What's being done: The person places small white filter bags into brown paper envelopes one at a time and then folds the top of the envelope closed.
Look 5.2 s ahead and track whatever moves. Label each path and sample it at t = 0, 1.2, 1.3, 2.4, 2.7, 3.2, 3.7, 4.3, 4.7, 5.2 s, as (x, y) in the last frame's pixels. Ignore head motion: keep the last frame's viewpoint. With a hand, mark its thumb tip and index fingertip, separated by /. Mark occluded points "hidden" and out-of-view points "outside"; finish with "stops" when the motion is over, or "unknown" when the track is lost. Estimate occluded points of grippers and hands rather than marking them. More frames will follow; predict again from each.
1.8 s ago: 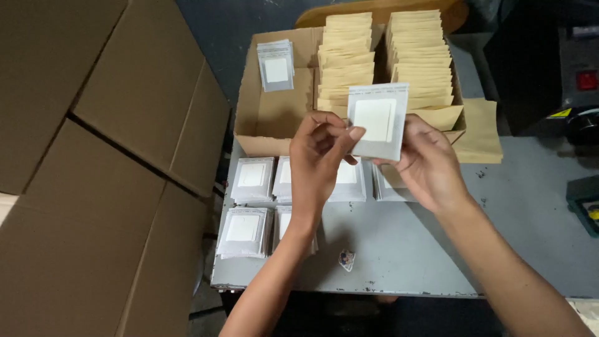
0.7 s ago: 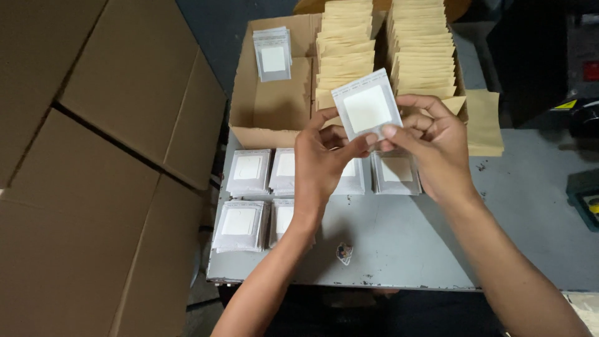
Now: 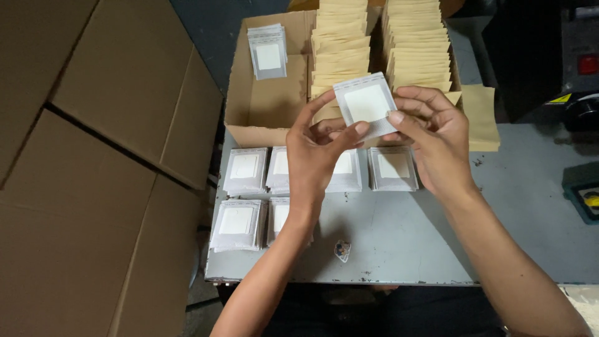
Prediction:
white filter bag: (367, 107) (375, 112) (376, 110) (381, 117) (360, 214) (348, 217) (347, 218) stops
left hand: (372, 127)/(338, 91) (364, 124)/(329, 96) (364, 128)/(333, 101) (321, 174)/(306, 161) (302, 235)/(303, 212) (309, 240)/(301, 216) (321, 256)/(289, 220) (294, 251)/(289, 229) (303, 255)/(289, 228) (318, 259)/(289, 229)
right hand: (391, 113)/(400, 91) (390, 116)/(398, 93) (394, 112)/(401, 91) (390, 142)/(400, 129) (371, 231)/(368, 217) (352, 244)/(353, 220) (346, 246)/(344, 228) (317, 263)/(311, 246) (342, 248)/(334, 228) (328, 253)/(326, 229)

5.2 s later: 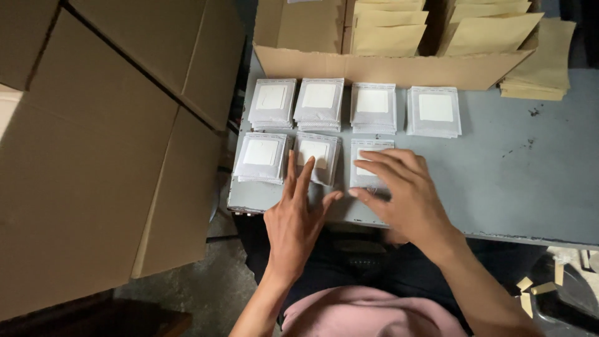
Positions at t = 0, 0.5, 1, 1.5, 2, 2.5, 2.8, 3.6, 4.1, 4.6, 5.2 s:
left hand: (342, 194)/(314, 160) (342, 195)/(315, 162) (336, 210)/(324, 189) (330, 167)/(320, 152) outside outside outside outside outside outside outside
right hand: (353, 189)/(354, 163) (336, 196)/(330, 153) (349, 193)/(355, 159) (370, 192)/(368, 172) (372, 196)/(373, 168) outside outside outside outside outside outside

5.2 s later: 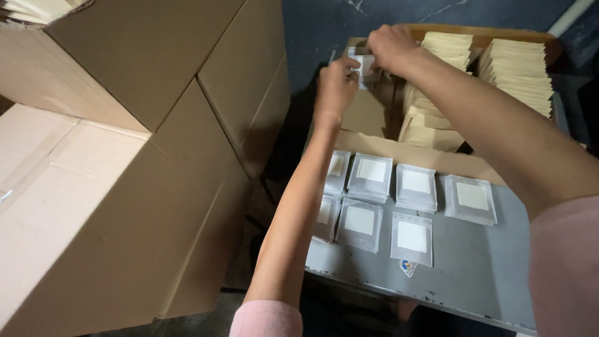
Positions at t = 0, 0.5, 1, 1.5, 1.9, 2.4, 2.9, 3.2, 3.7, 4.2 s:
white filter bag: (363, 67) (424, 16) (454, 162) (494, 174) (487, 182) (475, 171) (478, 143) (472, 135) (478, 133) (475, 154)
left hand: (347, 77)/(358, 67) (350, 76)/(364, 71) (402, 74)/(409, 63) (514, 157)/(501, 154) (488, 159)/(484, 156) (475, 151)/(463, 147) (486, 160)/(464, 142) (479, 148)/(462, 136) (483, 151)/(462, 130) (478, 148)/(470, 146)
right hand: (374, 72)/(384, 61) (423, 28)/outside (475, 149)/(475, 145) (508, 163)/(513, 159) (497, 163)/(502, 159) (472, 174)/(476, 161) (478, 160)/(487, 148) (490, 155)/(498, 141) (484, 158)/(498, 137) (493, 148)/(488, 153)

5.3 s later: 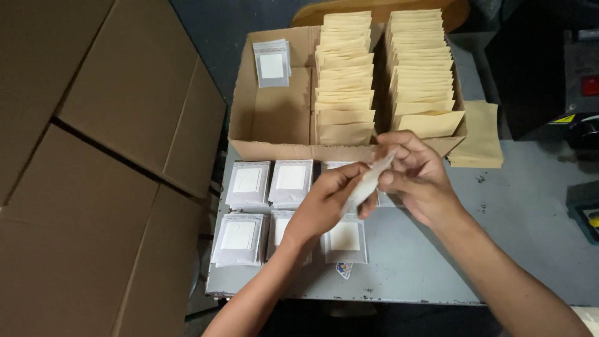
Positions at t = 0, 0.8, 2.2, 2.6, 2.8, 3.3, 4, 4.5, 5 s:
white filter bag: (369, 183) (364, 142) (372, 145) (373, 165) (371, 174) (372, 149) (378, 140) (389, 149) (345, 234)
left hand: (367, 174)/(381, 189) (370, 169)/(352, 148) (369, 168)/(352, 147) (372, 170)/(360, 158) (359, 163)/(358, 165) (374, 175)/(363, 166) (364, 177)/(349, 162) (327, 210)/(327, 202) (320, 274)/(317, 246)
right hand: (375, 183)/(377, 135) (380, 161)/(389, 142) (389, 145)/(398, 132) (377, 158)/(384, 147) (384, 157)/(386, 158) (380, 154)/(387, 148) (392, 152)/(396, 147) (402, 173)/(418, 153) (354, 253)/(362, 230)

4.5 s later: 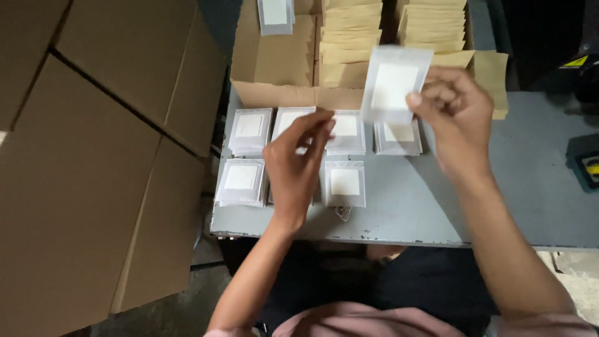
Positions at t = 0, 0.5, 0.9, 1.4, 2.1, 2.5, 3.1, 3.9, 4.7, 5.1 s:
white filter bag: (395, 86) (346, 177) (345, 179) stops
white filter bag: (274, 12) (274, 12) (274, 12) (274, 12) (274, 12) (274, 12) (274, 12) hidden hidden outside
left hand: (332, 124)/(332, 118) (322, 201)/(319, 175) (325, 205)/(322, 174) (326, 206)/(321, 180) (268, 73)/(275, 59) (260, 19)/(269, 6) (243, 16)/outside (237, 20)/outside (234, 22)/(245, 7) (236, 23)/(247, 7)
right hand: (408, 96)/(425, 75) (356, 183)/(364, 164) (356, 186)/(362, 167) (357, 184)/(362, 175) (385, 109)/(383, 96) (335, 1)/(328, 4) outside outside outside outside

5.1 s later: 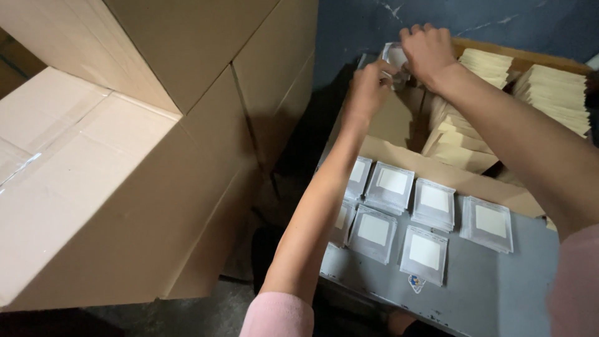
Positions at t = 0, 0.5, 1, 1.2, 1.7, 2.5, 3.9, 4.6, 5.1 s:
white filter bag: (396, 59) (401, 61) (461, 76) (510, 89) (553, 191) (526, 191) (559, 187) (532, 157) (524, 164)
left hand: (381, 85)/(396, 77) (384, 83)/(397, 76) (401, 77)/(407, 78) (449, 53)/(443, 62) (574, 164)/(530, 174) (537, 174)/(522, 172) (525, 171)/(531, 176) (548, 185)/(527, 161) (536, 174)/(523, 171)
right hand: (410, 64)/(410, 41) (408, 52)/(416, 44) unknown

